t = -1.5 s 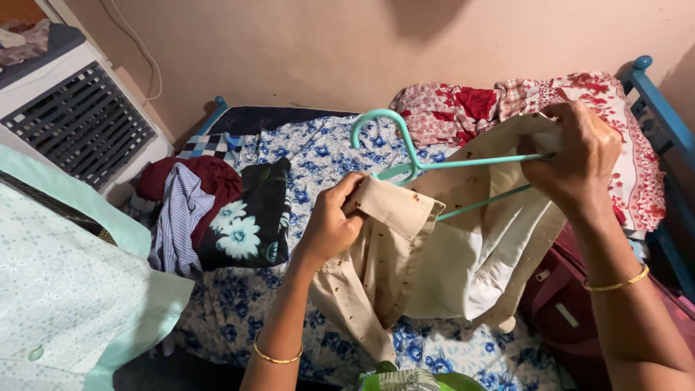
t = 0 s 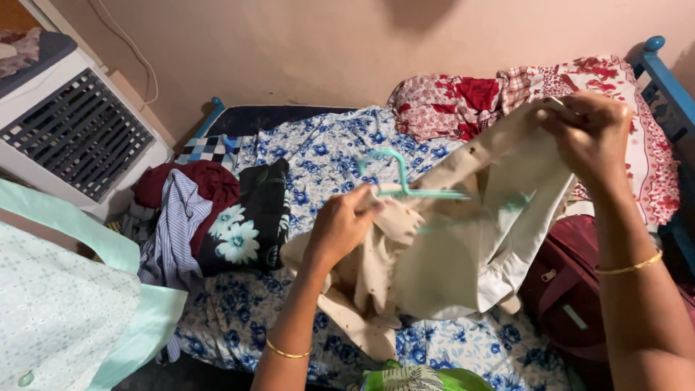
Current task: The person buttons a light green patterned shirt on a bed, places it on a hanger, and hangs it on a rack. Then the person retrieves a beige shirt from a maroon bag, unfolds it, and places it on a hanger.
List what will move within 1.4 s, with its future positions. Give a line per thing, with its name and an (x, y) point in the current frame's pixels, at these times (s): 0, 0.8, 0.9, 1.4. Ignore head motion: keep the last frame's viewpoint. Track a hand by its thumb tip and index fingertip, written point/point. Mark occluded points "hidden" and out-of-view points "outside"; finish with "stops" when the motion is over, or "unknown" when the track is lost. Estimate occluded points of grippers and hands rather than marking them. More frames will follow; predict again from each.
beige patterned shirt: (434, 234) (411, 221) (402, 225) (400, 227)
teal plastic hanger: (405, 193) (394, 142) (386, 147) (417, 148)
left hand: (380, 204)/(370, 187) (364, 161)/(350, 145) (360, 161)/(347, 148) (382, 156)/(371, 144)
right hand: (546, 114)/(550, 117) (408, 215)/(408, 195) (432, 207)/(432, 189) (455, 167)/(461, 145)

